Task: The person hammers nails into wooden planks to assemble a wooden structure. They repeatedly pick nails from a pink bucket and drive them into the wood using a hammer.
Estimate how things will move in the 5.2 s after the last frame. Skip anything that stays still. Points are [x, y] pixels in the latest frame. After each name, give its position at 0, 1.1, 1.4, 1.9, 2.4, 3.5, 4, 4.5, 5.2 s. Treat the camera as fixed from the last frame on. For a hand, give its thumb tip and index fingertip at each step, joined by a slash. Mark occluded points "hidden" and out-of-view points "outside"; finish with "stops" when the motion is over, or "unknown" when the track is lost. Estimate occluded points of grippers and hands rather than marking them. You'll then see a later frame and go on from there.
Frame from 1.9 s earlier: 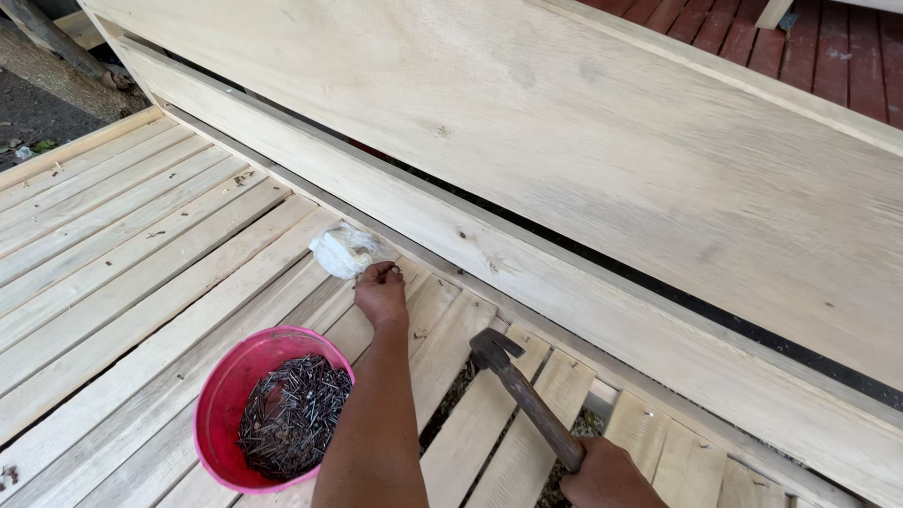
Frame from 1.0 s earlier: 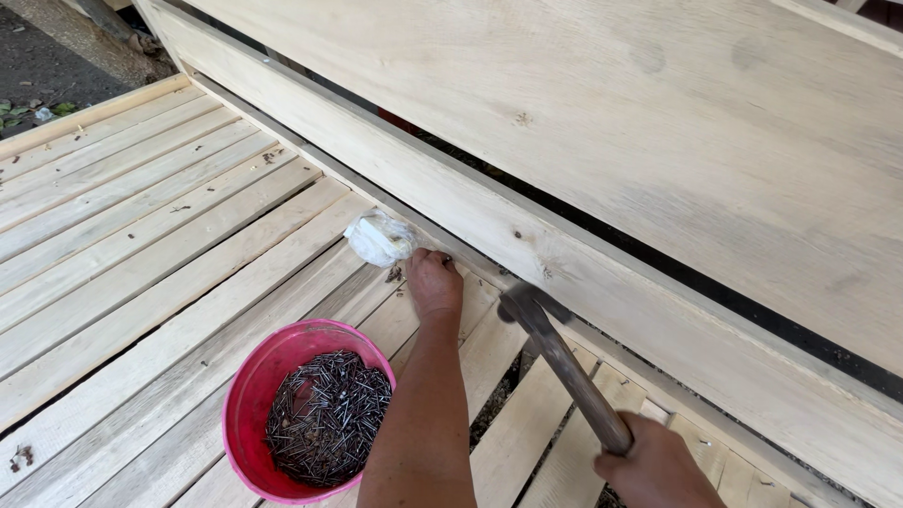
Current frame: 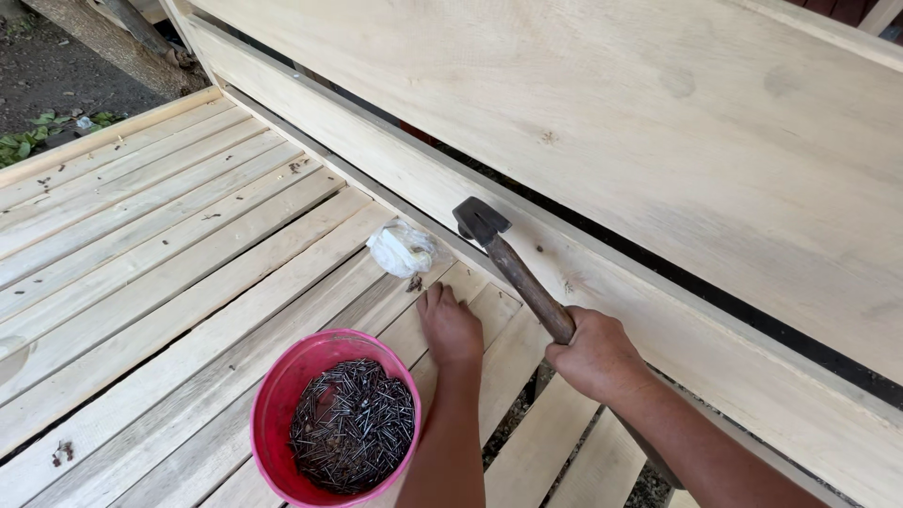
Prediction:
claw hammer with wooden handle: [525, 282] [512, 290] [557, 315] [555, 320] [550, 319] [558, 360] [548, 392] [547, 393] [541, 389]
left hand: [462, 301]/[449, 286] [464, 315]/[458, 298] [465, 299]/[456, 279] [477, 275]/[475, 273] [461, 301]/[460, 292] [461, 303]/[461, 295] [363, 337]/[361, 342] [381, 374]/[379, 364] [354, 351]/[347, 338]
right hand: [553, 352]/[559, 335] [549, 352]/[553, 340] [587, 385]/[592, 371] [581, 392]/[586, 382] [576, 395]/[582, 389] [588, 440]/[596, 431] [581, 474]/[583, 469] [582, 480]/[582, 469] [577, 475]/[573, 466]

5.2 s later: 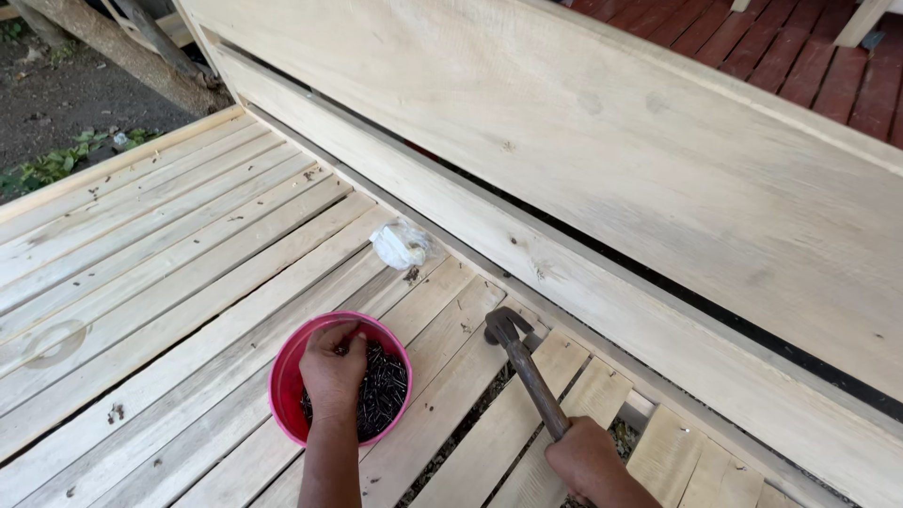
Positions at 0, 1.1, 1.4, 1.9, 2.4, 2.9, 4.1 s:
claw hammer with wooden handle: [532, 377] [537, 391] [563, 410] [578, 445] [633, 446] [634, 464] [598, 431]
small white plastic bag: [401, 244] [422, 272] [466, 349] [478, 360] [540, 418] [562, 476] hidden
left hand: [360, 338]/[354, 327] [447, 311]/[451, 305] [476, 404]/[480, 400] [465, 419]/[477, 406] outside/[563, 501] outside [393, 357]/[384, 339]
right hand: [564, 454]/[562, 448] [558, 471]/[562, 465] [586, 499]/[591, 492] outside outside outside outside

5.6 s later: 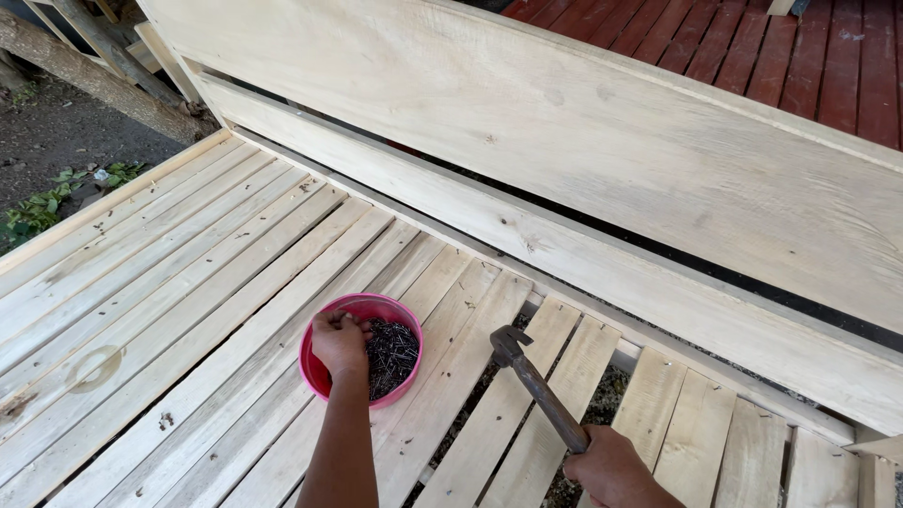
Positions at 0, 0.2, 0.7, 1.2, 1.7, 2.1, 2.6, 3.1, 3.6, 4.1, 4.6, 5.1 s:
claw hammer with wooden handle: [540, 392] [542, 389] [539, 363] [504, 336] [502, 324] [524, 344] [527, 341] [523, 322] [480, 263] [478, 267] [478, 270] [493, 295]
pink bucket of nails: [363, 350] [363, 350] [340, 333] [320, 314] stops
small steel nail: hidden [367, 322] [401, 297] [430, 276] [428, 243] [429, 242] [444, 245] [441, 246] [436, 244] hidden hidden hidden
left hand: [349, 314]/[349, 315] [368, 319]/[370, 311] [420, 327]/[432, 314] [430, 278]/[430, 274] [435, 252]/[436, 250] [438, 250]/[439, 250] [444, 249]/[442, 248] [444, 249]/[441, 249] [442, 248]/[441, 250] [423, 260]/[417, 245] stops
right hand: [570, 470]/[578, 460] [573, 465]/[583, 456] [562, 433]/[569, 426] [533, 392]/[536, 394] [530, 384]/[539, 380] [539, 402]/[556, 393] [540, 391]/[556, 391] [529, 369]/[549, 371] [487, 304]/[512, 307] [490, 309]/[513, 313] [497, 313]/[517, 314] [512, 346]/[529, 348]

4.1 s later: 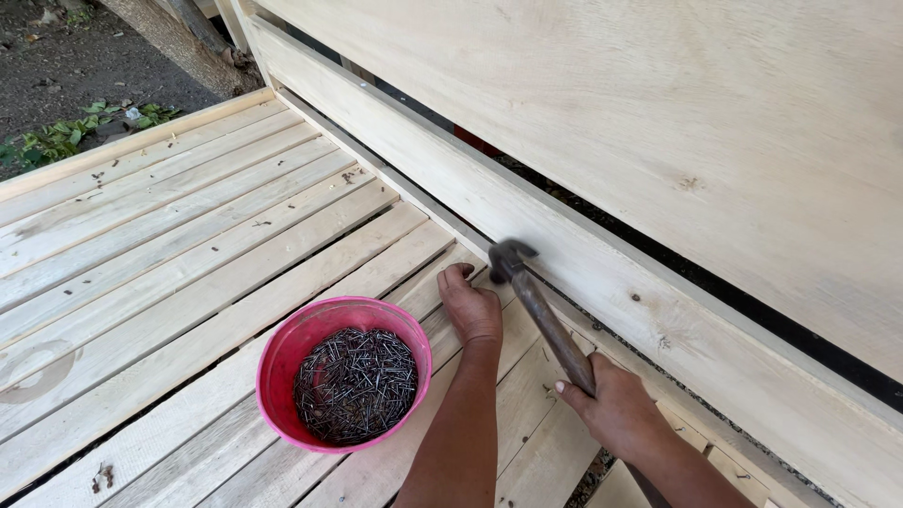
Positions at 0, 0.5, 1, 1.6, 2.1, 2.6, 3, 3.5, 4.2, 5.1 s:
claw hammer with wooden handle: [546, 320] [544, 323] [551, 353] [545, 377] [544, 378] [546, 376] [547, 376] [550, 376] [550, 378] [573, 390]
small steel nail: hidden hidden hidden hidden hidden hidden [363, 314] [352, 324] [464, 293] [454, 245]
left hand: [472, 290]/[468, 271] [477, 291]/[474, 274] [473, 290]/[471, 275] [411, 272]/[414, 263] [359, 342]/[362, 336] [386, 352]/[364, 323] [361, 316]/[355, 312] [356, 325]/[342, 300] [462, 294]/[464, 286] [458, 259]/[460, 256]
right hand: [554, 381]/[581, 390] [561, 387]/[585, 391] [568, 427]/[587, 432] [556, 446]/[578, 447] [555, 449]/[578, 456] [559, 450]/[578, 458] [561, 452]/[580, 458] [562, 452]/[581, 458] [565, 456]/[586, 455] [586, 463]/[608, 447]

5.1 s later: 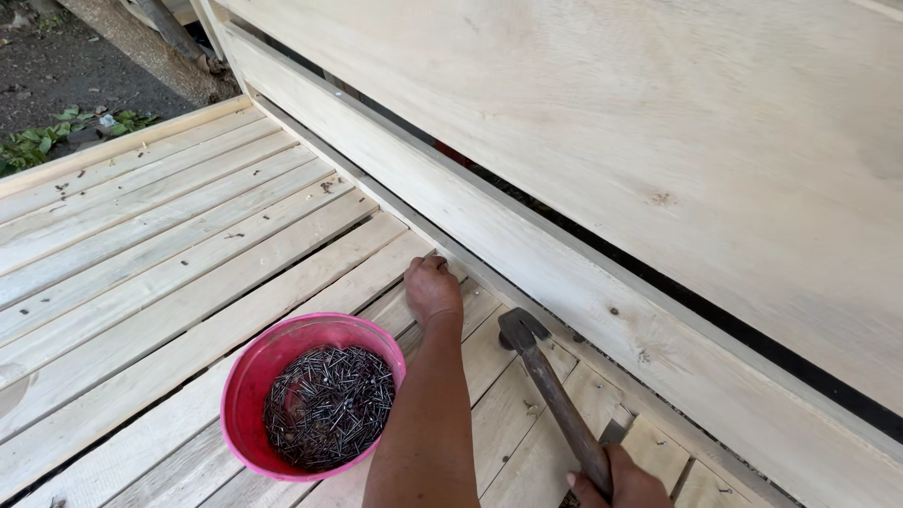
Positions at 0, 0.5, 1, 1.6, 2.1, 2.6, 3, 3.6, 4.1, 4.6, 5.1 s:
claw hammer with wooden handle: [557, 399] [521, 318] [501, 298] [501, 298] [498, 294] [496, 298] [525, 343] [532, 375] [543, 426] [545, 484] outside
pink bucket of nails: [315, 397] [315, 397] [315, 397] [315, 397] [315, 397] [315, 397] [315, 397] [315, 397] [315, 397] [313, 394] [358, 399]
left hand: [441, 268]/[443, 265] [447, 267]/[448, 265] [449, 270]/[451, 270] [440, 276]/[436, 258] [436, 280]/[429, 265] [438, 280]/[429, 266] [435, 282]/[430, 267] [452, 331]/[431, 288] [464, 383]/[454, 340] [375, 383]/[358, 346] [402, 407]/[395, 406]
right hand: [572, 475]/[593, 457] [533, 382]/[563, 389] [512, 361]/[542, 366] [513, 352]/[543, 358] [515, 354]/[543, 360] [513, 355]/[541, 361] [543, 411]/[566, 422] [539, 438]/[563, 446] [548, 507]/outside outside outside

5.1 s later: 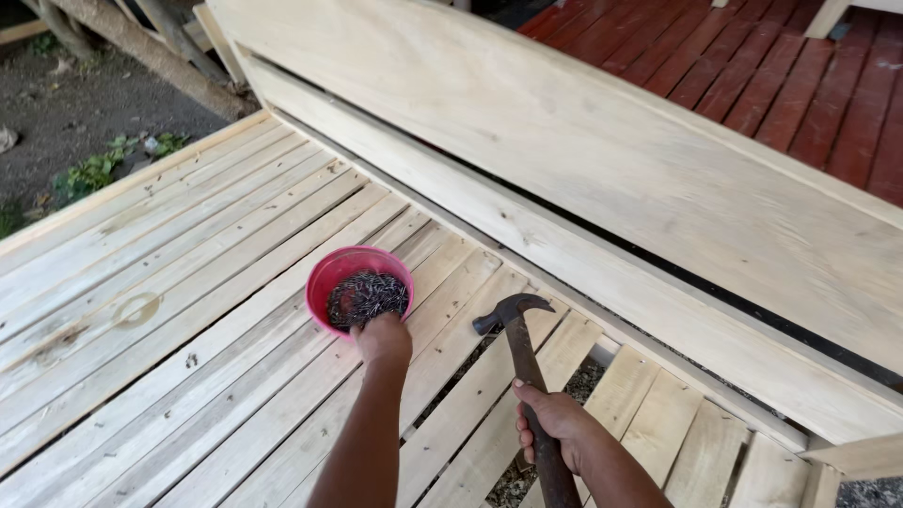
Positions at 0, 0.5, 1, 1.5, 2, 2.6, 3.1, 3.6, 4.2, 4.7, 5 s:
claw hammer with wooden handle: [529, 375] [557, 390] [631, 393] [607, 344] [626, 321] outside hidden hidden hidden hidden hidden
pink bucket of nails: [360, 292] [403, 336] [415, 366] [444, 423] outside outside hidden hidden hidden hidden hidden
left hand: [399, 324]/[395, 326] [425, 360]/[427, 361] [428, 375]/[425, 381] [466, 450]/[467, 454] outside outside unknown
right hand: [517, 382]/[524, 413] [544, 407]/[560, 436] [622, 437]/[635, 446] [600, 391]/[617, 398] [613, 358]/[650, 368] outside unknown

